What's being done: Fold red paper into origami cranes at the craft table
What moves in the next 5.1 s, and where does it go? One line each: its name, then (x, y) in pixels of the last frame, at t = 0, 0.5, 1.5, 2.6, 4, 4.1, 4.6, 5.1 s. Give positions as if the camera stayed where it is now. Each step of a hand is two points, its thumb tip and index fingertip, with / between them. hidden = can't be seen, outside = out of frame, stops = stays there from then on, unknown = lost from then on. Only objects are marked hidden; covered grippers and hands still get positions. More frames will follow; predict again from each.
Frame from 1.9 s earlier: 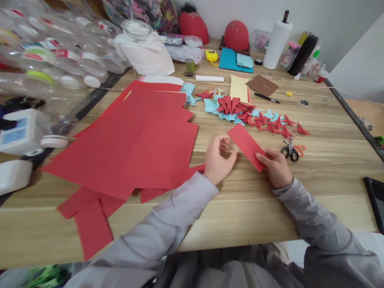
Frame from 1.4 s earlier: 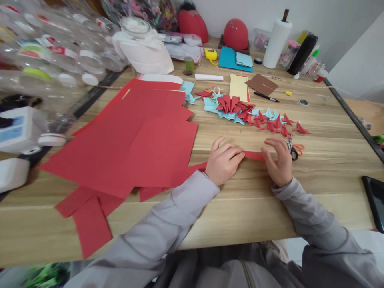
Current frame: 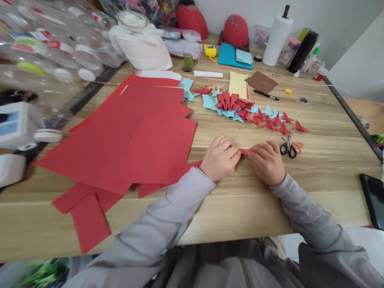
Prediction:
small red paper sheet: (245, 151) (247, 152) (246, 147) (240, 143) (238, 144) (237, 143) (247, 157) (248, 166)
left hand: (239, 154)/(241, 155) (242, 155)/(241, 155) (234, 147)/(237, 145) (229, 146)/(234, 145) (242, 146)/(240, 148) (237, 143)/(233, 146) (248, 155)/(244, 155) (251, 160)/(242, 159)
right hand: (252, 156)/(247, 155) (255, 155)/(251, 156) (261, 149)/(256, 151) (268, 144)/(265, 143) (244, 166)/(245, 169) (243, 170)/(247, 172) (257, 147)/(254, 149) (258, 147)/(257, 149)

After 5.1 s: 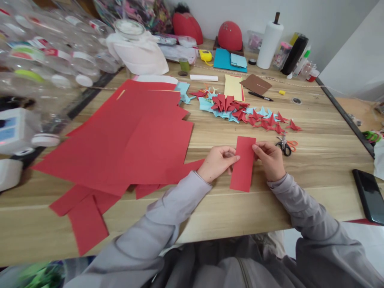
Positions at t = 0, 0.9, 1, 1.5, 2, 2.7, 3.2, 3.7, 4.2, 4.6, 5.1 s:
left hand: (246, 158)/(238, 158) (252, 168)/(238, 158) (252, 167)/(239, 157) (249, 164)/(239, 154) (236, 156)/(237, 149) (230, 152)/(227, 138) (236, 148)/(238, 144) stops
right hand: (252, 145)/(252, 147) (247, 151)/(248, 151) (247, 151)/(248, 151) (249, 150)/(248, 151) (253, 148)/(253, 150) (253, 149)/(253, 150) (254, 149)/(251, 144) (251, 149)/(244, 146) (248, 152)/(240, 151) (247, 154)/(240, 152) (247, 155)/(240, 153)

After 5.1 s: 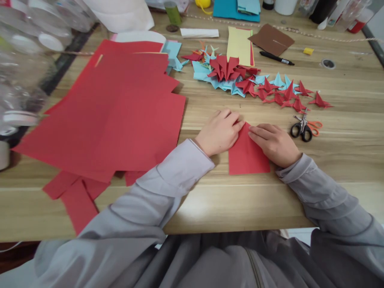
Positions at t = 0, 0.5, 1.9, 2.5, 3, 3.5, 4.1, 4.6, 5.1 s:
left hand: (241, 130)/(243, 124) (240, 130)/(243, 124) (242, 137)/(251, 132) (246, 139)/(248, 132) (250, 137)/(250, 132) (255, 146)/(252, 129) (254, 143)/(249, 122) (253, 142)/(250, 127) (246, 143)/(231, 117)
right hand: (254, 140)/(246, 136) (253, 141)/(246, 137) (253, 140)/(246, 137) (249, 142)/(247, 132) (257, 147)/(259, 134) (255, 139)/(249, 134) (255, 142)/(250, 134) (249, 136)/(246, 127) (248, 140)/(245, 133)

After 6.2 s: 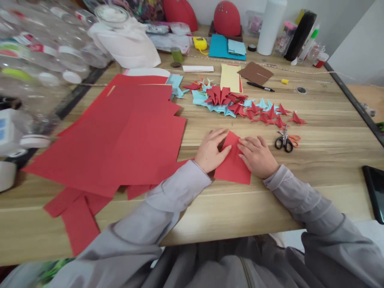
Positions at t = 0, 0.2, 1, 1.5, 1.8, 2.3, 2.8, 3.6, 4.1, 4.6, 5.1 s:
left hand: (230, 145)/(231, 135) (230, 149)/(240, 145) (232, 152)/(239, 147) (232, 152)/(239, 150) (234, 151)/(239, 148) (234, 150)/(235, 146) (231, 150)/(235, 145) (231, 150)/(235, 146) (231, 149)/(235, 146) (232, 150)/(236, 146) (226, 157)/(234, 149)
right hand: (240, 154)/(236, 146) (240, 154)/(237, 147) (240, 154)/(240, 137) (242, 147)/(238, 137) (243, 147)/(238, 137) (240, 145)/(236, 137) stops

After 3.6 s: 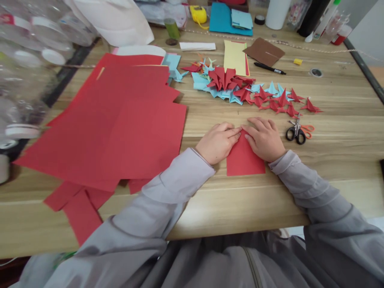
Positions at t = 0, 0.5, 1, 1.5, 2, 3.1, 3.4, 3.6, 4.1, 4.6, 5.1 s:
small red paper sheet: (244, 154) (245, 155) (245, 155) (244, 154) (244, 154) (249, 172) (251, 165) (258, 158) (241, 174) (236, 177) (233, 179)
left hand: (238, 141)/(242, 137) (237, 140)/(241, 136) (238, 142)/(242, 137) (232, 149)/(241, 140) (230, 149)/(232, 147) (247, 146)/(241, 152) (244, 145)/(241, 149) (237, 139)/(237, 145) (249, 148)/(246, 151) (248, 152)/(246, 156) (244, 150)/(242, 153)
right hand: (247, 135)/(241, 127) (247, 135)/(241, 127) (249, 134)/(241, 127) (249, 135)/(241, 127) (248, 135)/(241, 127) (248, 143)/(255, 141) (256, 135)/(263, 137) (266, 125)/(273, 131) (246, 147)/(249, 146) (252, 151)/(253, 151) (258, 143)/(261, 146)

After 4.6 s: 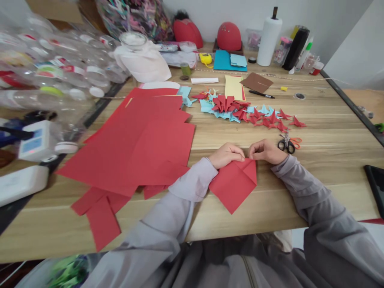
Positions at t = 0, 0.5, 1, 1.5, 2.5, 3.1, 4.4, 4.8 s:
small red paper sheet: (235, 183) (232, 184) (234, 183) (243, 180) (244, 169) (246, 170) (250, 164) (251, 164)
left hand: (245, 160)/(244, 164) (241, 159)/(240, 161) (241, 158)/(240, 161) (244, 154)/(243, 158) (239, 141)/(237, 145) (245, 144)/(241, 148) (238, 142)/(238, 143) (237, 141)/(239, 141)
right hand: (248, 159)/(250, 160) (252, 152)/(256, 155) (251, 154)/(254, 157) (247, 157)/(251, 160) (251, 150)/(253, 153) (246, 149)/(250, 155) (249, 145)/(260, 150) (249, 144)/(260, 149)

